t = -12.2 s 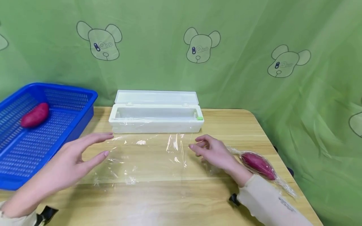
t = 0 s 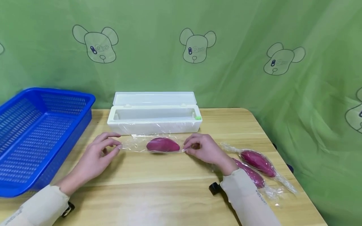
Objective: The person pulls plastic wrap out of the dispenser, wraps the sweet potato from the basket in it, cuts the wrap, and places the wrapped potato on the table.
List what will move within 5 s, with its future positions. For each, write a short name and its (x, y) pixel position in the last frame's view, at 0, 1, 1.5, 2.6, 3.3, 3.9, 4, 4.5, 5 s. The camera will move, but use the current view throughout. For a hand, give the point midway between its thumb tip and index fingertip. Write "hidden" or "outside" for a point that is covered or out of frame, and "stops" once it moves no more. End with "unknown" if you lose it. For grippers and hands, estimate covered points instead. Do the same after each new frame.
purple sweet potato: (163, 145) (162, 132) (162, 133) (160, 131) (164, 128) (164, 130) stops
clear plastic wrap sheet: (153, 144) (153, 133) (154, 134) (153, 132) (155, 129) (155, 132) stops
left hand: (132, 146) (131, 133) (131, 133) (132, 133) (134, 132) (131, 133) (130, 132) (128, 131) (127, 131)
right hand: (194, 150) (195, 127) (194, 131) (193, 131) (197, 126) (203, 124) (203, 122) stops

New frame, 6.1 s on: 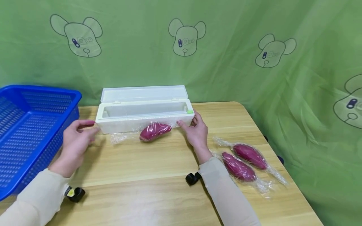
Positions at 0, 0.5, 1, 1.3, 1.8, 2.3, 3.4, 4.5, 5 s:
clear plastic wrap sheet: (147, 132) (152, 133) (125, 139) (126, 138) (121, 139) (120, 139) (154, 133) (148, 134) (148, 134)
green slide cutter: (190, 112) (190, 112) (190, 112) (189, 112) (185, 113) (184, 114) (169, 114) hidden (98, 116)
left hand: (108, 123) (165, 111) (200, 113) (200, 113) (195, 113) (193, 113) (178, 115) unknown

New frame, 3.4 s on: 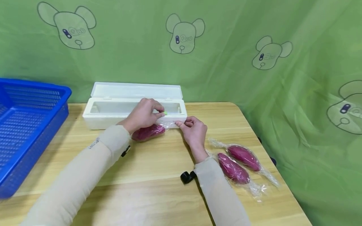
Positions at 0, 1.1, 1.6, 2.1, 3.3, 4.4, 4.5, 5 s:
green slide cutter: (165, 113) hidden (90, 113) stops
right hand: (189, 121) (190, 118) (192, 118) (183, 118) (172, 141) (178, 132) stops

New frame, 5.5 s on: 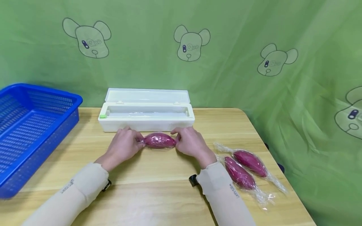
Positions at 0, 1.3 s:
purple sweet potato: (159, 141) (192, 149)
clear plastic wrap sheet: (159, 141) (191, 149)
left hand: (154, 142) (189, 152)
right hand: (184, 140) (211, 148)

